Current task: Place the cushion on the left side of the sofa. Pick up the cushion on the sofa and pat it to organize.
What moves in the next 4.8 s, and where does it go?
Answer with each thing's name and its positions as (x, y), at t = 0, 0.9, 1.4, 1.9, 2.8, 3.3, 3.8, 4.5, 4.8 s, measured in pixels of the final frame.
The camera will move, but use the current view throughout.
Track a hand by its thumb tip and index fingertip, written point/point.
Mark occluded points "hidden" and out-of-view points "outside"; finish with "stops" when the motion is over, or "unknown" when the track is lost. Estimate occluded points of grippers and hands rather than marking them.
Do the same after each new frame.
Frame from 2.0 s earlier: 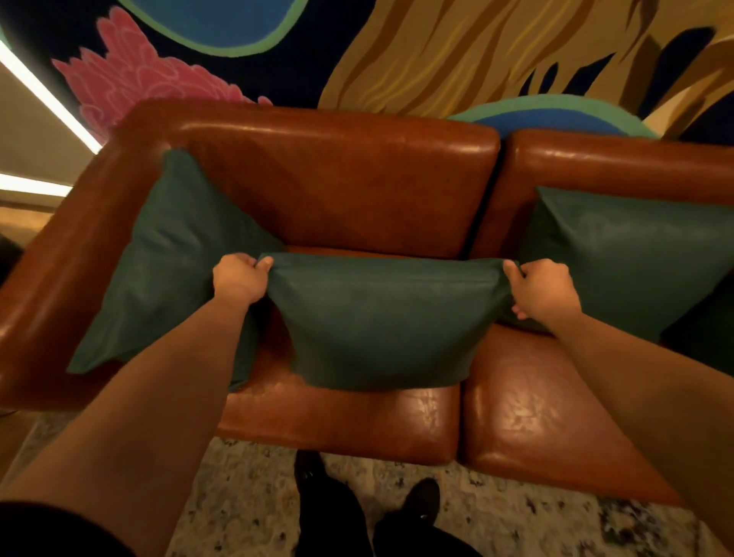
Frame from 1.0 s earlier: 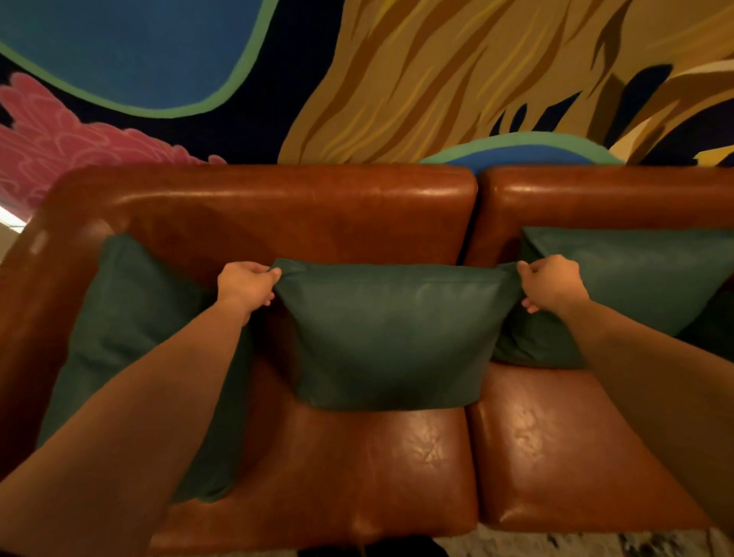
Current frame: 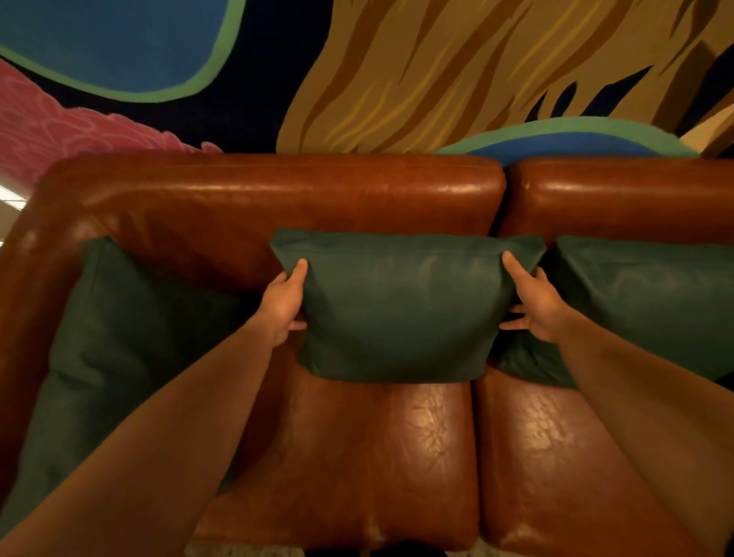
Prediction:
green leather cushion: (401, 304) (358, 300) (372, 316) stops
green leather cushion: (126, 362) (126, 362) (126, 362) (148, 389) outside outside hidden outside outside
left hand: (305, 260)/(305, 268) (246, 255)/(253, 263) (113, 286)/(104, 272) (116, 389)/(64, 362) outside unknown
right hand: (501, 254)/(512, 265) (441, 249)/(453, 256) (396, 346)/(420, 351) (259, 394)/(267, 404) outside unknown

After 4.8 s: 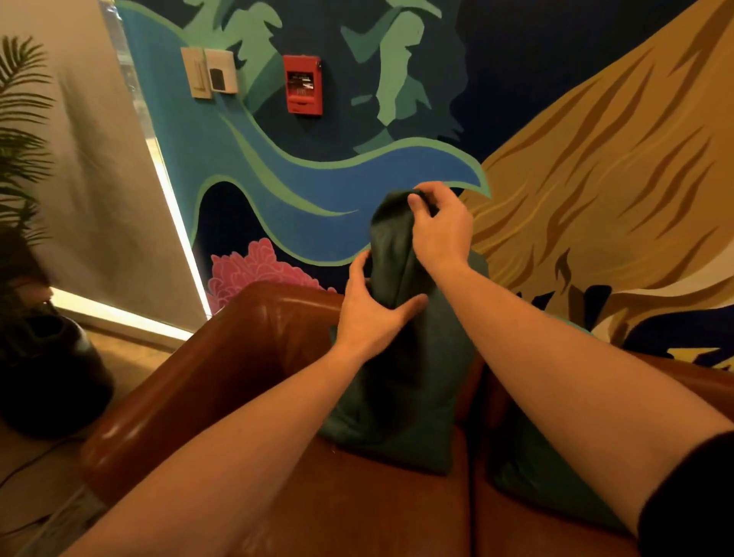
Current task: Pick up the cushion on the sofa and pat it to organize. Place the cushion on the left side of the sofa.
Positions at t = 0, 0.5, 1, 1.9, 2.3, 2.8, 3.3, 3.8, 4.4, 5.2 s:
green leather cushion: (407, 316) (407, 336) (412, 380) (390, 494) (387, 485) (386, 480) (392, 477) (399, 482) (359, 476) (183, 457)
left hand: (426, 299)/(376, 253) (263, 281)/(276, 310) (317, 306)/(314, 309) (319, 421)/(310, 432) (303, 425)/(297, 444) (302, 428)/(299, 429) (323, 442)/(326, 419) (308, 439)/(297, 424) (263, 460)/(271, 460) (58, 534)/outside
right hand: (414, 196)/(410, 193) (454, 178)/(442, 172) (521, 308)/(512, 309) (491, 498)/(501, 496) (488, 471)/(500, 472) (494, 464)/(507, 470) (432, 477)/(441, 443) (480, 492)/(513, 465) (457, 446)/(456, 468) (259, 360)/(278, 382)

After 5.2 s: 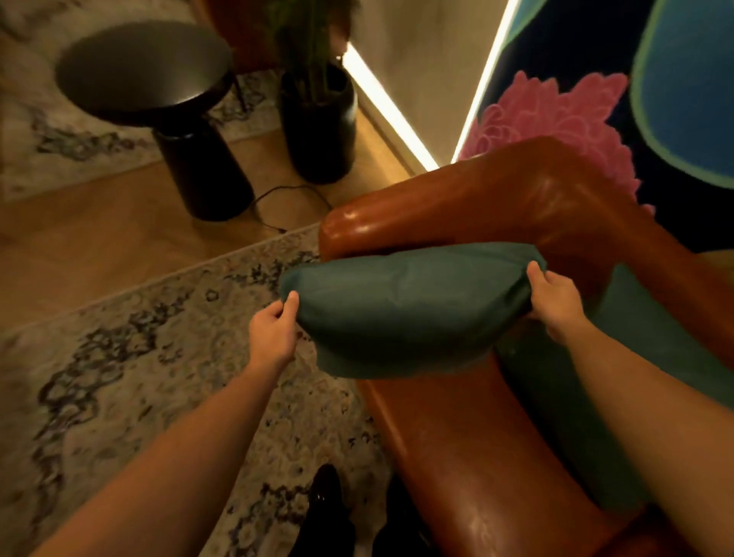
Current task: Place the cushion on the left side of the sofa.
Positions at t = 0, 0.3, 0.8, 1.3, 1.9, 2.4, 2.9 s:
green leather cushion: (411, 308) (419, 297) (433, 290) (438, 293) (440, 294) (467, 281) (470, 283)
left hand: (297, 286)/(301, 319) (314, 301)/(327, 314) (337, 288)/(347, 302) (354, 290)/(342, 310) (367, 287)/(350, 306) (404, 268)/(381, 281) (431, 284)/(395, 313)
right hand: (530, 254)/(520, 287) (510, 224)/(502, 248) (504, 229)/(497, 235) (506, 235)/(499, 241) (517, 227)/(503, 232) (543, 217)/(531, 220) (545, 223)/(560, 224)

